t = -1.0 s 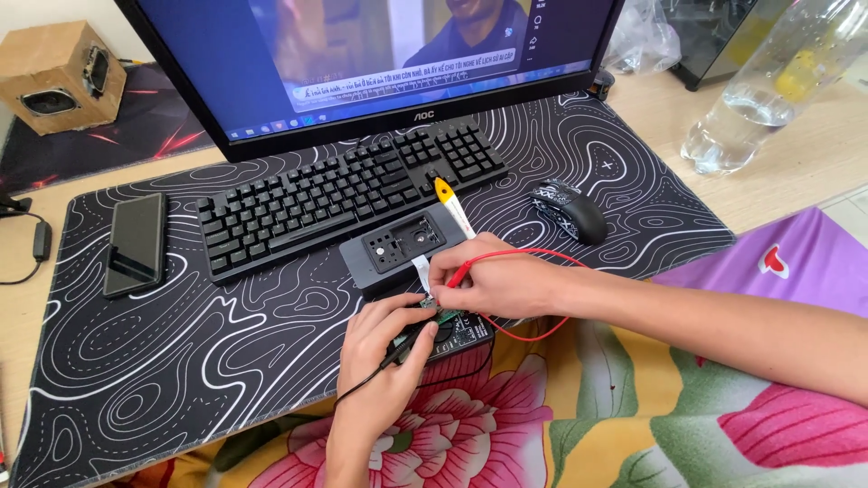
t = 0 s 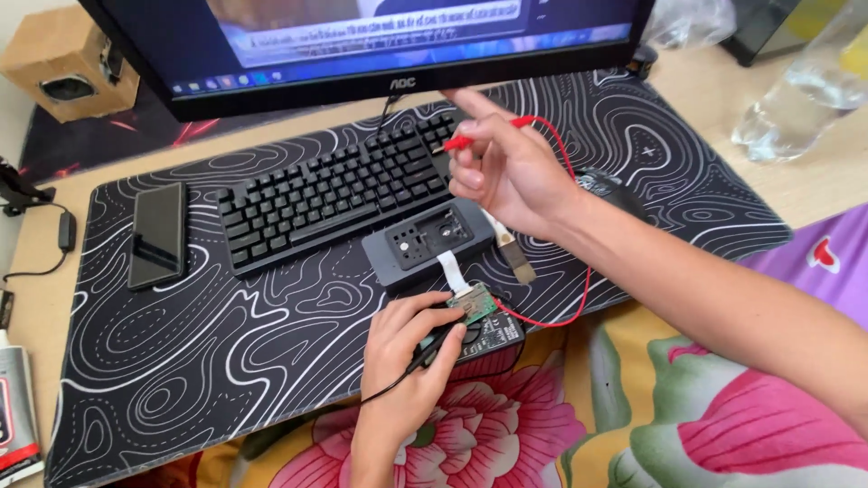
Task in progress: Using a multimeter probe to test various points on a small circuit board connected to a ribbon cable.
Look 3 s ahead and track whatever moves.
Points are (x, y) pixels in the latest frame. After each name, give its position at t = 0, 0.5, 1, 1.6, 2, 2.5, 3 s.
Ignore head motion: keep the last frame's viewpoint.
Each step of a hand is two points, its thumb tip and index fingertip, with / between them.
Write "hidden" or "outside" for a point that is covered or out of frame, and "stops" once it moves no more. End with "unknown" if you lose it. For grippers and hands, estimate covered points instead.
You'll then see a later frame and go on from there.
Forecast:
red multimeter probe: (468, 140) (497, 119) (480, 191) (509, 277) stops
right hand: (461, 133)/(445, 86) (489, 111)/(483, 98) (455, 188)/(437, 177) (472, 303)/(480, 303) stops

